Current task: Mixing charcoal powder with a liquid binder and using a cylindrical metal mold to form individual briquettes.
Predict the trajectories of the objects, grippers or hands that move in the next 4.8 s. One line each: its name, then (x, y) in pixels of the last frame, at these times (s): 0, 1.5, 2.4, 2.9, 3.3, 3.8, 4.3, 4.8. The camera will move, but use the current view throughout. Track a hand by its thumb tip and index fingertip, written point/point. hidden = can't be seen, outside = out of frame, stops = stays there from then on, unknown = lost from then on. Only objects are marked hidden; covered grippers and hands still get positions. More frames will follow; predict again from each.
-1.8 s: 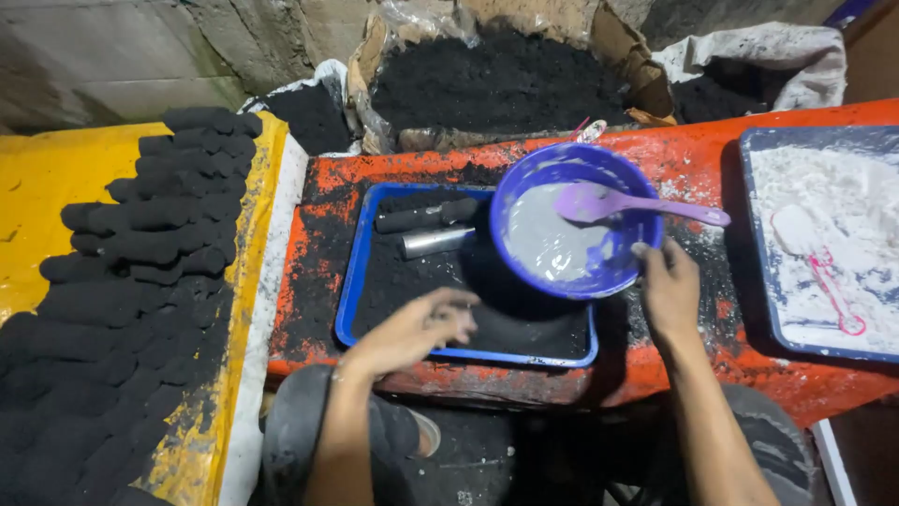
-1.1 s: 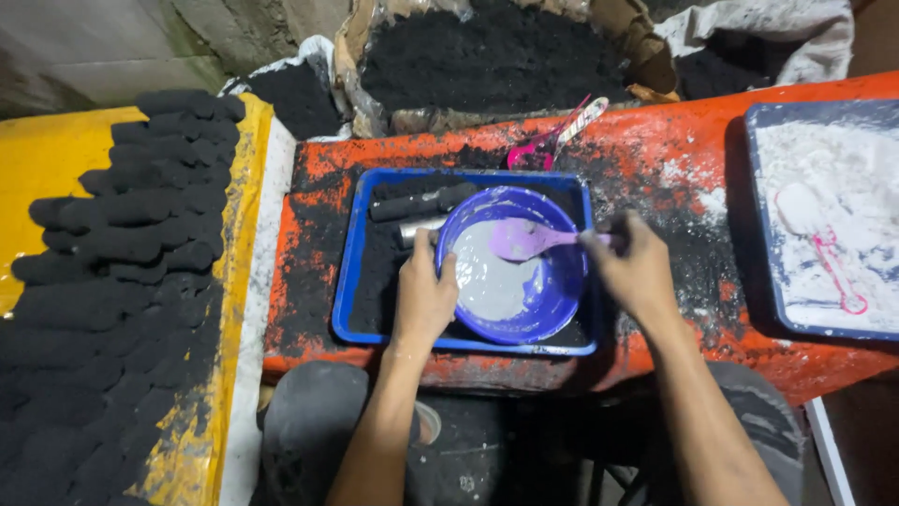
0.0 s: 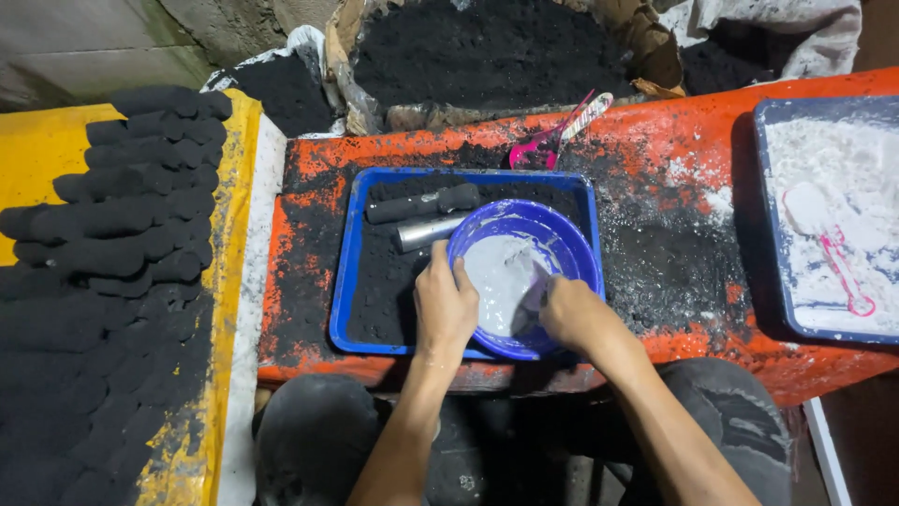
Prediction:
purple plastic bowl: (521, 278) (523, 281) (527, 279) (531, 282) (533, 282) (531, 281) (532, 280) (541, 284)
lilac plastic ladle: (559, 298) (558, 316) (550, 325) (559, 271) (575, 336) (619, 253) (613, 242) (607, 240)
left hand: (457, 261)/(456, 247) (455, 259)/(454, 252) (458, 261)/(457, 250) (462, 259)/(463, 250) (465, 260)/(459, 248) (529, 307)/(520, 278) (524, 301)/(520, 273) (453, 255)/(452, 246)
right hand: (542, 313)/(551, 304) (539, 312)/(542, 315) (520, 321)/(523, 326) (550, 269)/(552, 270) (544, 338)/(555, 337) (610, 247)/(618, 236) (613, 233)/(619, 219) (610, 234)/(614, 217)

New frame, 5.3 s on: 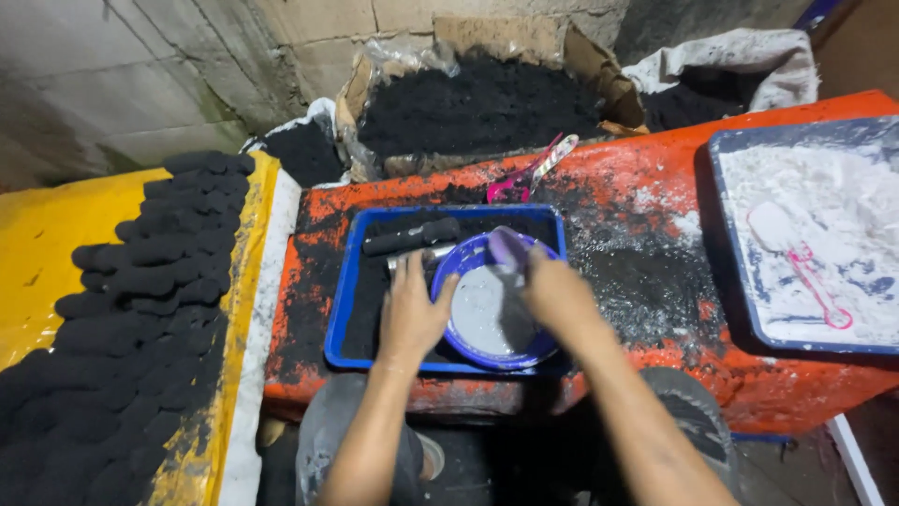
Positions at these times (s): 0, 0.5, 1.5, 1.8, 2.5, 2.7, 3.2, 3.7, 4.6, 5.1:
lilac plastic ladle: (538, 278) (558, 344) (540, 278) (539, 281) (541, 286) (541, 286) (537, 283) (539, 287) (549, 290) (552, 289)
left hand: (455, 277)/(427, 251) (443, 281)/(435, 261) (448, 280)/(434, 266) (444, 278)/(430, 259) (393, 286)/(387, 271) (382, 282)/(380, 279) (399, 319)/(395, 297) (443, 297)/(433, 293) (433, 289)/(425, 278) (430, 281)/(427, 278)
right hand: (525, 287)/(528, 257) (531, 329)/(535, 342) (526, 278)/(533, 272) (525, 265)/(538, 240) (583, 262)/(593, 250) (576, 274)/(582, 256) (541, 273)/(549, 247) (525, 300)/(523, 265) (524, 294)/(528, 294) (516, 296)/(511, 267)

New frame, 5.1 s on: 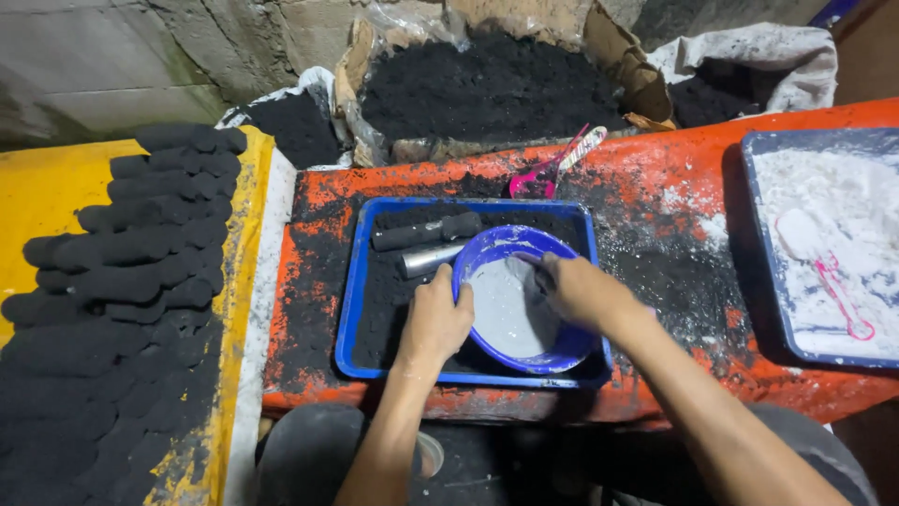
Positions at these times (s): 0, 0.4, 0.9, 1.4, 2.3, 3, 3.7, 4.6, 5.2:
lilac plastic ladle: (579, 290) (583, 306) (592, 286) (623, 297) (569, 291) (597, 285) (551, 295) (605, 326) (599, 283)
right hand: (547, 298)/(538, 265) (560, 302)/(539, 269) (554, 304)/(549, 269) (594, 287)/(587, 253) (519, 298)/(516, 286) (573, 275)/(563, 249) (510, 310)/(516, 301) (554, 343)/(564, 333) (572, 282)/(565, 260)

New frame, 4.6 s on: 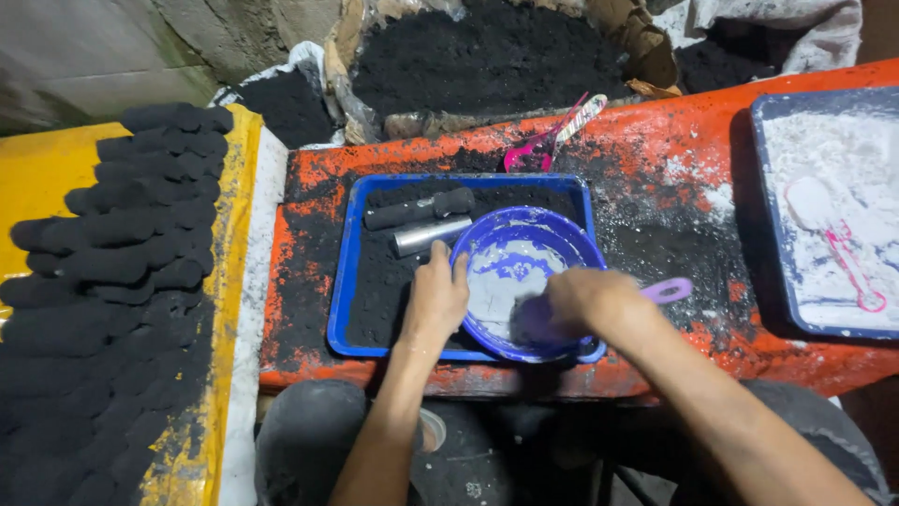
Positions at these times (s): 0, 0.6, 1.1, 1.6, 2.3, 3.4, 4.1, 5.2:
purple plastic bowl: (528, 282) (509, 268) (518, 273) (508, 270) (509, 259) (517, 262) (517, 268) (522, 272)
lilac plastic ladle: (604, 304) (597, 260) (608, 310) (565, 314) (588, 263) (592, 237) (563, 286) (622, 267)
left hand: (462, 256)/(454, 263) (449, 250)/(444, 248) (455, 254)/(447, 255) (439, 253)/(432, 250) (448, 256)/(440, 250) (454, 255)/(449, 255) (452, 262)/(444, 260) (463, 265)/(445, 253)
right hand: (549, 321)/(560, 311) (568, 259)/(562, 237) (553, 306)/(566, 307) (520, 319)/(519, 327) (525, 273)/(544, 259) (567, 249)/(564, 223) (511, 287)/(516, 278) (579, 250)/(586, 249)

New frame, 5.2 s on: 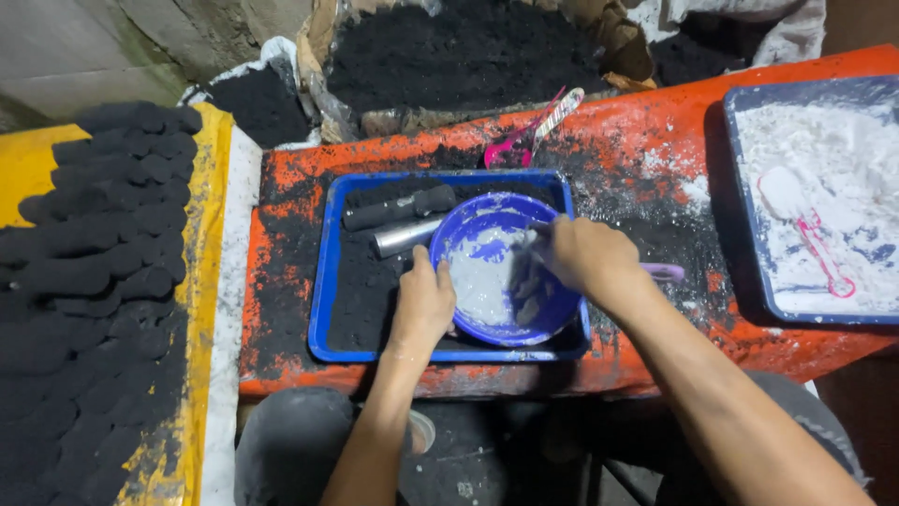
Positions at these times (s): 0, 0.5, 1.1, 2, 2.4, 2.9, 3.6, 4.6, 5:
lilac plastic ladle: (603, 260) (535, 255) (571, 302) (538, 281) (577, 312) (569, 252) (562, 314) (541, 312) (591, 318)
right hand: (560, 244)/(567, 243) (498, 261)/(493, 255) (525, 311)/(528, 306) (507, 290)/(509, 291) (519, 331)/(531, 332) (541, 246)/(540, 216) (511, 322)/(517, 317) (499, 319)/(507, 313) (550, 328)/(560, 328)

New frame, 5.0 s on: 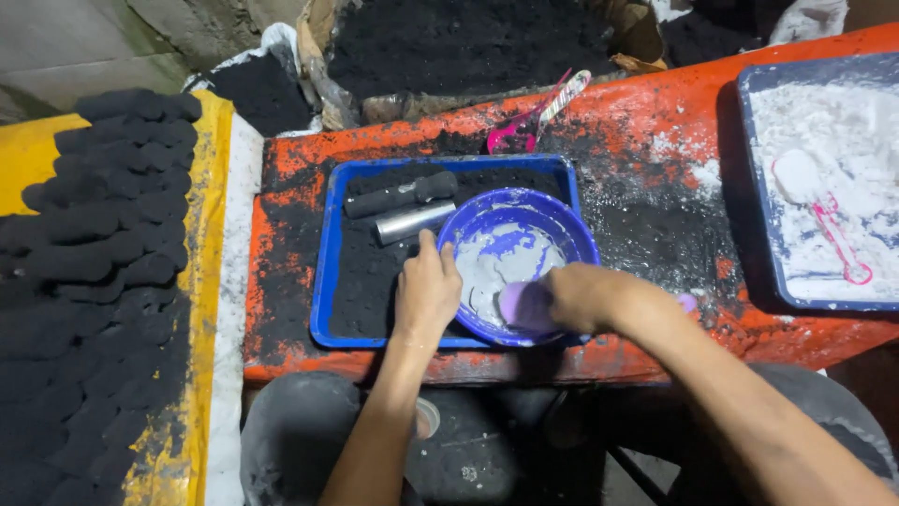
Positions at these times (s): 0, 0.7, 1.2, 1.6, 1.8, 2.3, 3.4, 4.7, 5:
lilac plastic ladle: (593, 304) (559, 244) (589, 226) (568, 219) (563, 229) (555, 238) stops
left hand: (445, 247)/(429, 234) (455, 250)/(434, 221) (513, 293)/(512, 257) (518, 278)/(509, 254) (515, 276)/(508, 254) (402, 244)/(423, 231) (402, 223)/(397, 192) (413, 229)/(395, 168) (415, 229)/(397, 171)
right hand: (551, 313)/(562, 313) (533, 243)/(534, 213) (570, 230)/(569, 220) (562, 227)/(540, 193) (559, 233)/(528, 195) (462, 303)/(444, 260) (463, 251)/(459, 278) (473, 271)/(477, 261) (484, 309)/(492, 299)

